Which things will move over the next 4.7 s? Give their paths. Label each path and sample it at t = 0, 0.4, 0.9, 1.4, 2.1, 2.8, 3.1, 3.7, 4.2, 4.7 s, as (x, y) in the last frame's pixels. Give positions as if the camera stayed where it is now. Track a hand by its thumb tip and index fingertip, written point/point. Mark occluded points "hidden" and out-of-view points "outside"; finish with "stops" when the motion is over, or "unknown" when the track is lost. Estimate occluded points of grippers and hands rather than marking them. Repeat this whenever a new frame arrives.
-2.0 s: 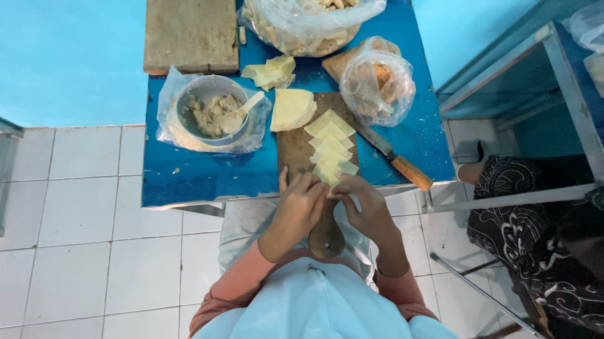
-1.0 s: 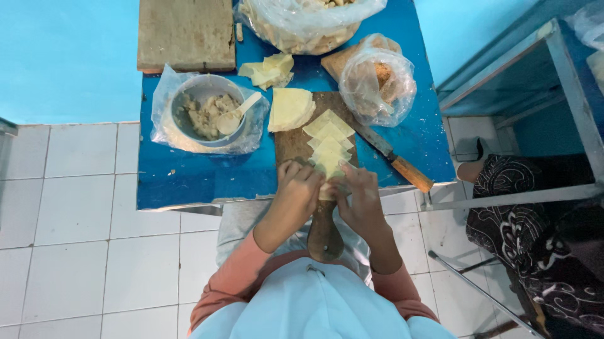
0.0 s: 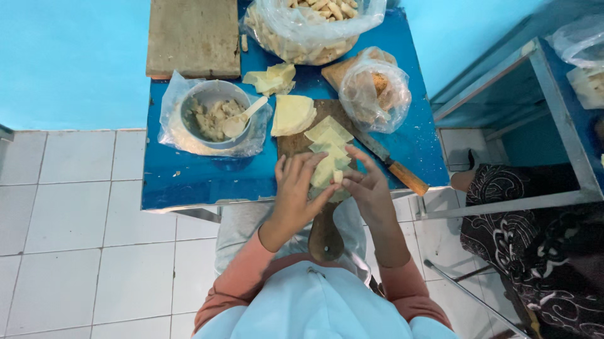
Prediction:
translucent plastic spoon with orange residue: hidden hidden hidden hidden (409, 113) (352, 186) (339, 197) (402, 112) (392, 125) (392, 125)
thin yellow pastry wrapper: (326, 193) (326, 193) (326, 193) (326, 193) (326, 193) (326, 193) (337, 189) (340, 187) (340, 187) (335, 182)
left hand: (336, 187)/(324, 153) (305, 175)/(294, 152) (310, 179)/(303, 158) (317, 187)/(312, 168) (318, 194)/(306, 186) (314, 191)/(310, 188) (315, 187)/(311, 181) (324, 191)/(325, 187) (327, 197)/(330, 190) (327, 196)/(329, 183)
right hand: (343, 184)/(348, 149) (380, 124)/(377, 111) (389, 104)/(399, 73) (383, 100)/(387, 77) (442, 114)/(456, 97) (380, 195)/(392, 184) (361, 235)/(366, 231) (417, 119)/(433, 101) (345, 193)/(357, 171) (335, 194)/(347, 175)

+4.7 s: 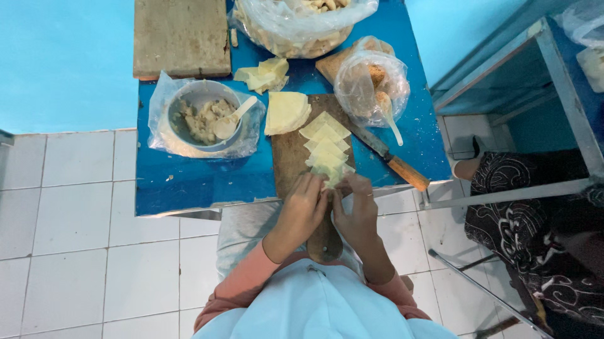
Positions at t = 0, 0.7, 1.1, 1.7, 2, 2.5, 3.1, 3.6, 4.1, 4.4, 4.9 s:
thin yellow pastry wrapper: (330, 183) (331, 184) (332, 181) (328, 176) (328, 173) (328, 171) (323, 160) (328, 174) (324, 173) (348, 165) hidden
left hand: (326, 193)/(327, 180) (326, 204)/(327, 193) (324, 188)/(326, 183) (321, 186)/(323, 183) (319, 182)/(322, 179) (321, 179)/(321, 173) (315, 165)/(310, 142) (327, 173)/(315, 143) (321, 175)/(317, 162) (312, 170)/(305, 154) (313, 173)/(307, 159)
right hand: (335, 190)/(346, 171) (340, 189)/(345, 168) (338, 186)/(344, 162) (337, 182)/(334, 160) (336, 177)/(333, 164) (335, 175)/(337, 166) (330, 161)/(335, 152) (333, 180)/(335, 147) (327, 177)/(336, 158) (355, 169)/(339, 141) (373, 56)/(385, 9)

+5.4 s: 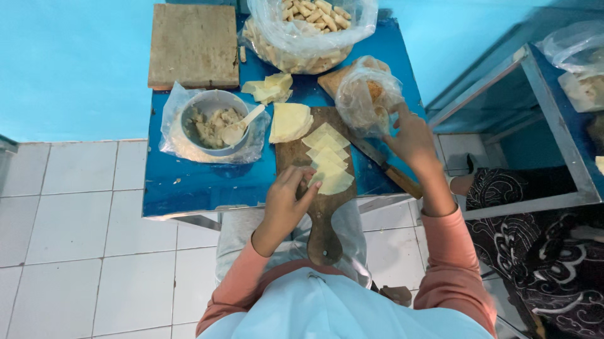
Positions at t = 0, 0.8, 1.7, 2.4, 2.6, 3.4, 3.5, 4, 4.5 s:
translucent plastic spoon with orange residue: (384, 125) hidden (378, 149) (343, 182) (371, 151) (381, 102) stops
left hand: (318, 184)/(314, 171) (313, 184)/(308, 173) (319, 188)/(314, 181) (316, 179)/(310, 169) (321, 182)/(316, 171) (325, 191)/(330, 182) (325, 191)/(330, 182) (324, 191)/(327, 179) (329, 200)/(329, 185)
right hand: (385, 139)/(392, 112) (380, 109)/(384, 89) (404, 148)/(415, 128) (365, 195)/(366, 190) (397, 165)/(406, 160) (345, 182)/(357, 154) (348, 184)/(358, 155) (333, 187)/(345, 165) (341, 194)/(336, 175)

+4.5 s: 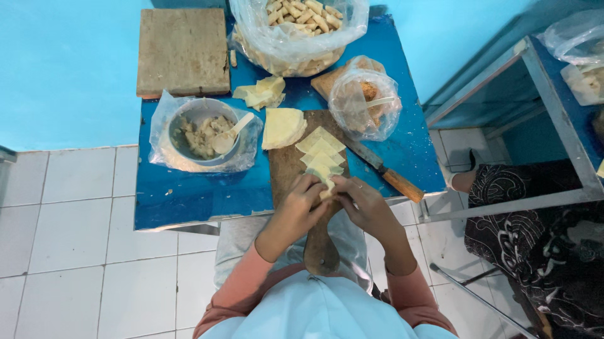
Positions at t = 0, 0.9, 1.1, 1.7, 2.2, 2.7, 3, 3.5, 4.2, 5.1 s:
thin yellow pastry wrapper: (327, 186) (325, 180) (324, 179) (325, 177) (323, 173) (320, 173) (321, 173) (319, 170) (326, 176) (322, 178)
left hand: (327, 204)/(326, 189) (319, 197)/(321, 192) (318, 197)/(321, 192) (315, 183)/(319, 180) (315, 178)/(317, 169) (313, 191)/(319, 174) (313, 192)/(319, 175) (315, 192)/(318, 177) (318, 183)/(316, 173) (316, 171)/(314, 168)
right hand: (338, 197)/(333, 179) (331, 201)/(332, 176) (334, 192)/(330, 169) (330, 190)/(328, 169) (335, 180)/(328, 166) (333, 181)/(325, 155) (334, 177)/(328, 158) (334, 177)/(322, 154) (331, 180)/(331, 158) (329, 185)/(327, 172)

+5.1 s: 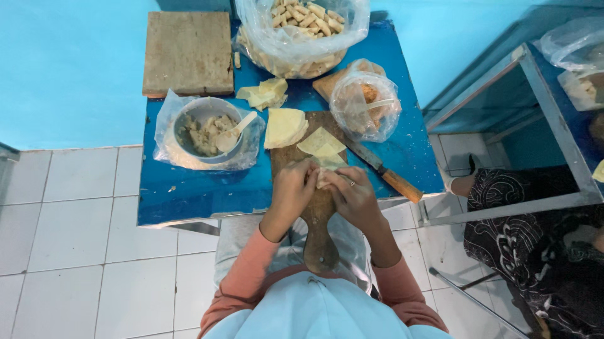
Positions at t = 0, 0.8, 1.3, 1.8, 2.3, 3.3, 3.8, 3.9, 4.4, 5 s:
translucent plastic spoon with orange residue: (377, 105) (377, 105) (377, 105) (377, 105) (377, 105) (375, 113) (377, 113) (377, 113) (378, 116) (379, 119)
thin yellow pastry wrapper: (323, 179) (355, 188) (357, 93) hidden hidden hidden hidden hidden hidden hidden
left hand: (317, 172)/(315, 169) (313, 173)/(309, 173) (310, 174)/(310, 166) (313, 176)/(317, 165) (311, 179)/(319, 159) (321, 194)/(318, 169) stops
right hand: (329, 185)/(328, 173) (351, 192)/(364, 156) (367, 91)/(359, 56) (340, 164)/(341, 145) (333, 184)/(334, 163) (387, 124)/(391, 102) (378, 120)/(386, 97) (395, 116)/(397, 93) (383, 120)/(378, 83) (392, 122)/(391, 105)

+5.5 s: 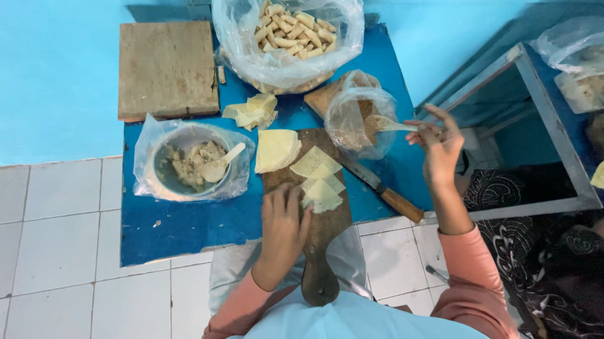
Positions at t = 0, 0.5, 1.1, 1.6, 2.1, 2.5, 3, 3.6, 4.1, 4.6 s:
translucent plastic spoon with orange residue: (393, 125) (348, 186) (341, 190) (395, 138) (380, 126) stops
left hand: (310, 208)/(299, 185) (313, 209)/(307, 201) (307, 198)/(305, 191) (305, 204)/(301, 201) (318, 205)/(315, 199) (319, 204)/(323, 197) (322, 204)/(322, 192) (318, 213)/(321, 201) (320, 207)/(322, 201) (318, 198)/(321, 190)
right hand: (421, 126)/(426, 107) (376, 178)/(374, 160) (373, 193)/(374, 183) (430, 143)/(436, 127) (349, 197)/(354, 174) (339, 202)/(343, 179) (330, 206)/(336, 188) (333, 210)/(331, 195) (332, 211)/(334, 186) (332, 198)/(324, 168)

